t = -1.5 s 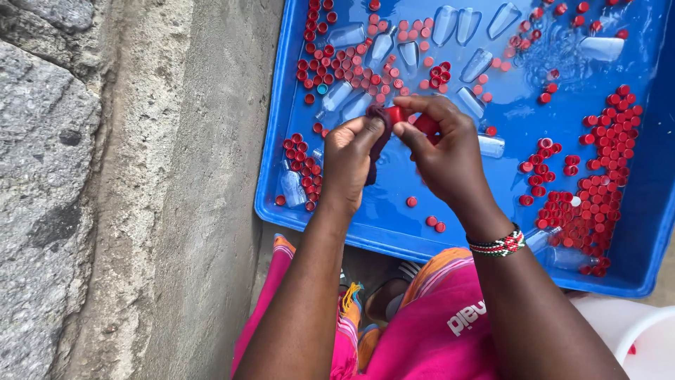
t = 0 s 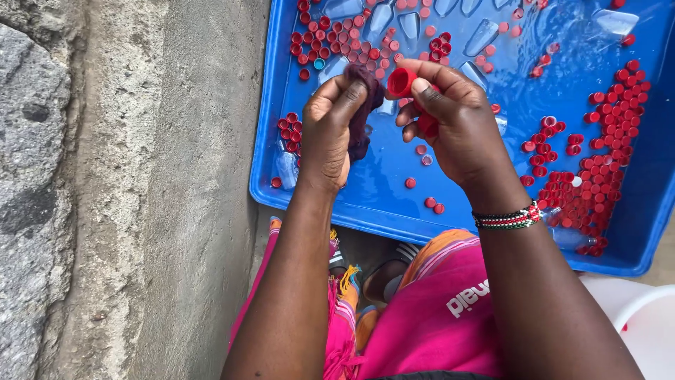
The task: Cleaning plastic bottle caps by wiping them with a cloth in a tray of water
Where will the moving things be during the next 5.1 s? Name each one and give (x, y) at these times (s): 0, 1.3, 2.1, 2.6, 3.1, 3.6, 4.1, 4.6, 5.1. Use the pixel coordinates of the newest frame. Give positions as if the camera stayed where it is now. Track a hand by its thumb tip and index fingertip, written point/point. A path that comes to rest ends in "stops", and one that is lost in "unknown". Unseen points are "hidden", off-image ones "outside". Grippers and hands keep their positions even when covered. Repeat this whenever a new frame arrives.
dark maroon cloth: (364, 103) (379, 97) (377, 116) (383, 102) (388, 100) (382, 118) (372, 111) (391, 113) (389, 116)
red bottle cap: (401, 82) (399, 105) (407, 87) (417, 81) (405, 95) (396, 100) (395, 101) (408, 102) (405, 103)
handful of red bottle caps: (426, 122) (418, 134) (430, 123) (438, 116) (426, 126) (420, 127) (429, 105) (421, 126) (420, 128)
left hand: (364, 82)/(370, 89) (390, 105)/(390, 105) (378, 101)/(377, 115) (382, 92)/(386, 81) (387, 100)/(389, 84) (389, 103)/(390, 117) (397, 107)/(385, 118) (395, 111)/(400, 95) (397, 111)/(395, 116)
right hand: (412, 86)/(399, 65) (403, 76)/(397, 115) (423, 75)/(399, 82) (435, 71)/(415, 79) (413, 77)/(403, 99) (404, 88)/(390, 88) (398, 97)/(392, 94) (408, 85)/(405, 110) (405, 85)/(405, 114)

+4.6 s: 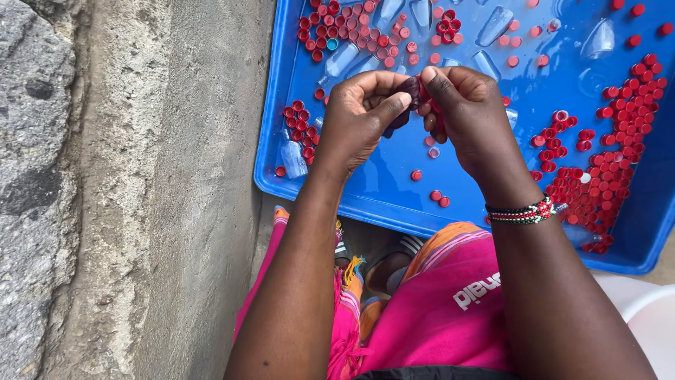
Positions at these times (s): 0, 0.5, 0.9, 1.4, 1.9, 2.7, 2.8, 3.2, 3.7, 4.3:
dark maroon cloth: (405, 99) (403, 103) (395, 116) (390, 105) (389, 102) (402, 77) (399, 81) (392, 76) (394, 69) (399, 66)
red bottle cap: (423, 89) (419, 89) (410, 84) (407, 91) (405, 91) (419, 88) (415, 88) (407, 87) (413, 82) (426, 70)
handful of red bottle caps: (436, 114) (434, 115) (442, 97) (444, 99) (441, 99) (459, 96) (462, 96) (443, 98) (453, 97) (455, 112)
left hand: (409, 98)/(414, 81) (411, 97)/(408, 103) (415, 87)/(405, 108) (399, 93)/(402, 94) (397, 96)/(394, 89) (405, 89)/(404, 80) (399, 88)/(401, 79) (396, 83)/(395, 75) (396, 80)/(397, 69) (385, 70)/(385, 60)
right hand: (424, 70)/(419, 97) (421, 70)/(419, 101) (413, 81)/(403, 78) (409, 101)/(407, 75) (407, 101)/(403, 73) (435, 71)/(429, 63) (415, 107)/(417, 70) (403, 86)/(401, 100) (403, 105)/(412, 62) (439, 66)/(435, 89)

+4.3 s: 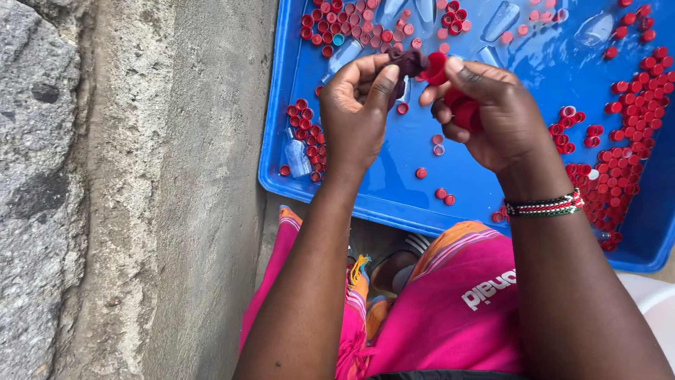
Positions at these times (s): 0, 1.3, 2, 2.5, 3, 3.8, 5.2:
dark maroon cloth: (406, 65) (406, 86) (401, 118) (402, 75) (403, 126) (417, 86) (410, 121)
red bottle cap: (435, 69) (426, 73) (418, 90) (518, 34) (505, 33) (470, 30) (425, 85)
handful of red bottle caps: (464, 111) (461, 89) (452, 99) (524, 65) (520, 61) (507, 46) (462, 97)
left hand: (393, 69)/(392, 59) (413, 96)/(412, 68) (414, 96)/(407, 87) (397, 81)/(392, 73) (400, 117)/(394, 113) (409, 80)/(409, 76) (424, 93)/(423, 93)
right hand: (447, 65)/(443, 88) (422, 80)/(423, 56) (416, 102)/(410, 67) (530, 43)/(519, 36) (528, 162)/(528, 164) (466, 47)/(464, 8) (428, 97)/(421, 65)

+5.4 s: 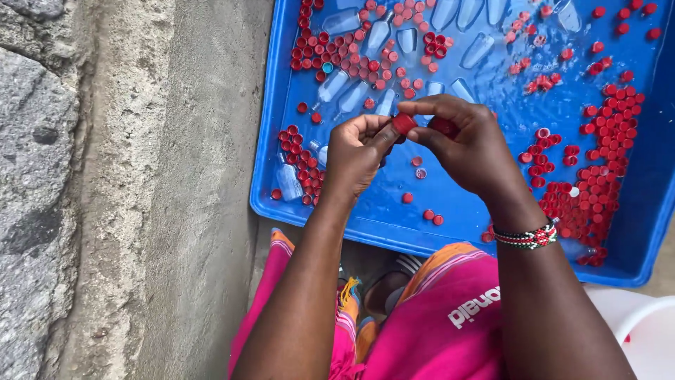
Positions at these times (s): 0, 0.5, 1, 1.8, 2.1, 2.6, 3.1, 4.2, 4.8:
dark maroon cloth: (384, 150) (387, 118) (391, 123) (378, 122) (376, 129) (377, 125) (394, 111) (382, 130) (381, 135)
red bottle cap: (404, 125) (405, 119) (413, 108) (399, 118) (397, 123) (397, 118) (413, 102) (401, 109) (401, 120)
handful of red bottle caps: (442, 127) (445, 126) (449, 124) (436, 126) (434, 130) (430, 126) (448, 120) (436, 123) (427, 130)
left hand: (405, 123)/(398, 124) (397, 115)/(396, 110) (392, 114)/(396, 102) (393, 121)/(389, 106) (399, 128)/(396, 118) (388, 123)/(390, 107) (391, 113)/(394, 97) (379, 109)/(390, 110) (393, 116)/(395, 121)
right hand: (405, 131)/(401, 103) (415, 100)/(409, 129) (412, 120)/(410, 87) (401, 133)/(408, 84) (400, 134)/(393, 104) (395, 123)/(396, 114) (408, 114)/(414, 85) (395, 121)/(404, 90) (393, 128)/(399, 98)

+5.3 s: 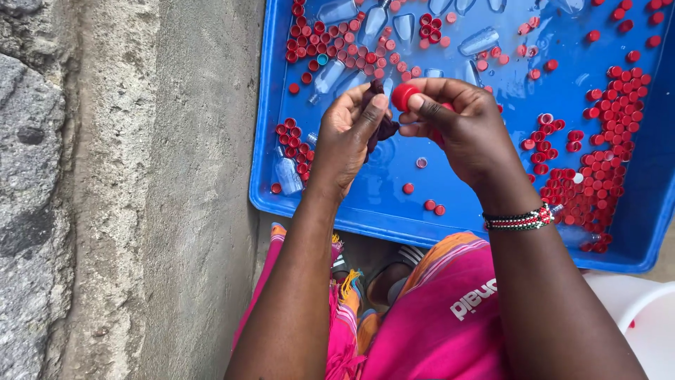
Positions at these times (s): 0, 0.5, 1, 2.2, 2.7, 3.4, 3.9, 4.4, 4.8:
dark maroon cloth: (381, 118) (388, 106) (373, 127) (373, 104) (383, 102) (378, 102) (372, 108) stops
red bottle cap: (405, 97) (407, 94) (389, 106) (417, 94) (400, 100) (404, 89) (398, 95) (390, 99) (395, 101)
handful of red bottle caps: (442, 120) (435, 116) hidden (446, 111) (425, 122) (424, 133) (420, 137) (412, 140) (427, 116)
left hand: (382, 94)/(381, 89) (390, 100)/(386, 86) (368, 93)/(379, 97) (360, 99)/(363, 93) (397, 104)/(387, 97) (396, 99)/(392, 100) (390, 100)/(394, 104) (375, 92)/(381, 100) (382, 101)/(386, 109)
right hand: (410, 96)/(406, 87) (407, 92)/(404, 75) (393, 104)/(387, 92) (414, 90)/(420, 86) (401, 100)/(398, 98) (417, 84)/(404, 93) (407, 89)/(398, 97) (394, 97)/(390, 90) (388, 106)/(388, 88)

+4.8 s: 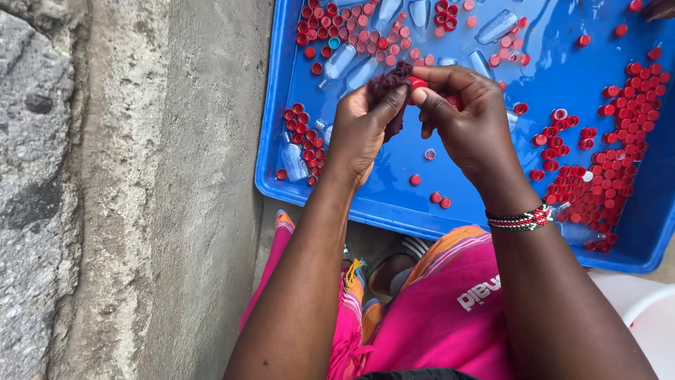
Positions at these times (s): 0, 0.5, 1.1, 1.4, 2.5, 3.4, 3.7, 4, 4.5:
handful of red bottle caps: (451, 103) (455, 113) (453, 126) (448, 122) (442, 122) (448, 121) (440, 121) (447, 121) (450, 123)
left hand: (405, 86)/(407, 95) (403, 83)/(408, 78) (394, 80)/(404, 76) (402, 79)/(411, 73) (427, 96)/(419, 89) (415, 94)/(421, 86) (415, 90)/(413, 94) (404, 90)/(414, 84) (414, 89)/(415, 91)
right hand: (411, 91)/(411, 73) (421, 95)/(416, 66) (432, 85)/(416, 65) (434, 78)/(417, 61) (428, 78)/(419, 81) (434, 77)/(429, 82) (430, 76)/(417, 80) (432, 82)/(428, 77) (433, 85)/(417, 65)

